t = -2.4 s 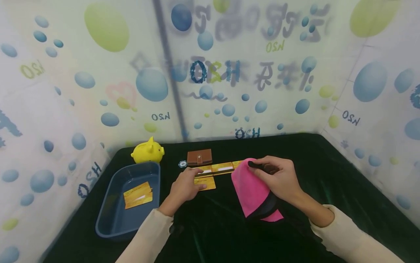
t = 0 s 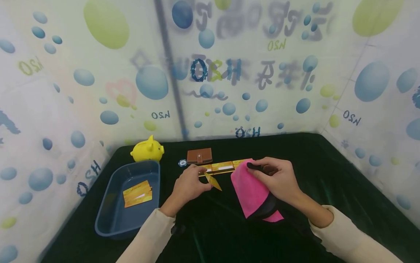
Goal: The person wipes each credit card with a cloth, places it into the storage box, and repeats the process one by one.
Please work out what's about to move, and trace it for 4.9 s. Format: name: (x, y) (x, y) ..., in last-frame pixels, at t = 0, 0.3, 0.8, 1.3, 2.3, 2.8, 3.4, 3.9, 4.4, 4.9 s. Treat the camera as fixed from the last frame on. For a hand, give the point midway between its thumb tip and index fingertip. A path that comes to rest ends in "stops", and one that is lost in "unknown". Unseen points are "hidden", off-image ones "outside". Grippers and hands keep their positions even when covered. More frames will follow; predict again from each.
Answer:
pink and black cloth: (253, 191) (253, 192) (252, 193) (253, 193) (250, 198) (249, 201) (244, 194) (240, 189) stops
gold credit card: (213, 181) (215, 183) (217, 183) (226, 178) (230, 172) (234, 176) (229, 169) (226, 164) (226, 165) (229, 167)
left hand: (206, 178) (210, 177) (215, 177) (221, 175) (229, 174) (232, 177) (227, 168) (223, 161) (223, 164) (226, 167)
right hand: (248, 168) (248, 169) (247, 170) (247, 171) (240, 177) (237, 180) (231, 170) (228, 162) stops

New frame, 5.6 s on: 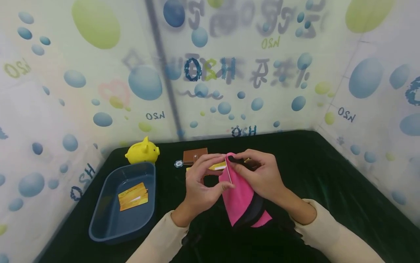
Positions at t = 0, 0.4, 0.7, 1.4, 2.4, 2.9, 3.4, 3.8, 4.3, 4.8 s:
pink and black cloth: (241, 194) (243, 195) (244, 194) (244, 192) (245, 190) (246, 189) stops
gold credit card: (228, 170) (230, 173) (229, 175) (229, 175) (227, 172) (226, 165) (225, 162) (226, 161) (229, 159) (229, 158)
left hand: (225, 171) (227, 174) (226, 175) (224, 176) (217, 174) (213, 168) (210, 164) (209, 162) stops
right hand: (228, 163) (230, 163) (230, 163) (231, 162) (235, 161) (236, 160) (238, 159) stops

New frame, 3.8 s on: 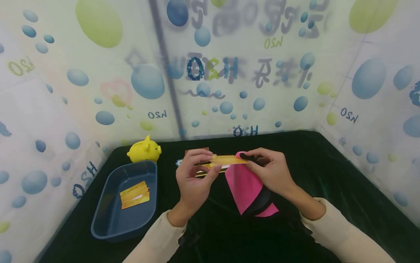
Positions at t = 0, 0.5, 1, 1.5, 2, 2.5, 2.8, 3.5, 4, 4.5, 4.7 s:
pink and black cloth: (249, 188) (249, 188) (250, 187) (250, 187) (253, 185) (255, 183) (256, 183) (252, 188) (250, 190) (248, 193) (247, 194)
gold credit card: (228, 160) (231, 159) (232, 157) (227, 156) (229, 154) (230, 154) (226, 157) (224, 163) (229, 165) (232, 167) (233, 168)
left hand: (211, 161) (212, 160) (213, 160) (211, 157) (218, 160) (220, 160) (218, 159) (224, 163) (228, 164) (230, 167) (231, 167)
right hand: (241, 159) (241, 159) (243, 158) (244, 158) (247, 156) (249, 155) (252, 154) (247, 160) (243, 163) (240, 166) (239, 167)

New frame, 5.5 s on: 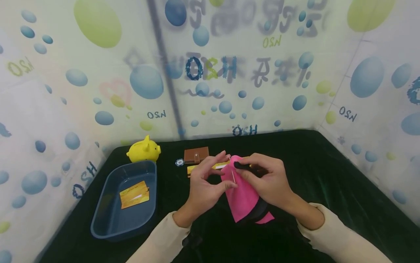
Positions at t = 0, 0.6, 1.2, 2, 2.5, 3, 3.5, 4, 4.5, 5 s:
gold credit card: (233, 173) (234, 172) (233, 171) (233, 174) (230, 175) (228, 173) (226, 173) (209, 163) (187, 154) (171, 158)
left hand: (227, 167) (229, 169) (232, 170) (231, 172) (227, 172) (221, 171) (217, 170) (198, 160) (176, 154) (161, 158)

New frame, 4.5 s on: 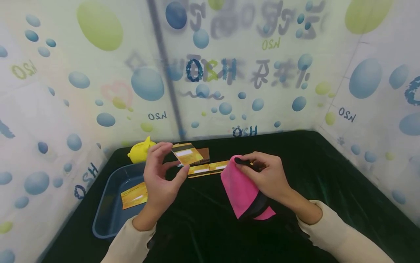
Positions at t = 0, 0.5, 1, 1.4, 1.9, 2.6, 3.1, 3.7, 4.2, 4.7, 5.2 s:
gold credit card: (187, 154) (172, 158) (155, 161) (146, 165) (143, 167) (134, 173) (130, 213) stops
left hand: (177, 154) (162, 159) (143, 163) (133, 166) (131, 167) (126, 170) (127, 170) (158, 171) (184, 171) (195, 170) (200, 167)

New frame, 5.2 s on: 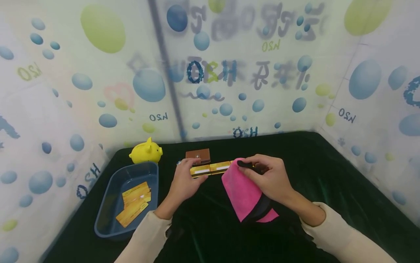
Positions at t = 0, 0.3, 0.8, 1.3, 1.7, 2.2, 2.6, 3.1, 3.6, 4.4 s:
left hand: (201, 168) (201, 166) (201, 164) (200, 165) (195, 165) (193, 169) (191, 171) (190, 172) (192, 172) (194, 161)

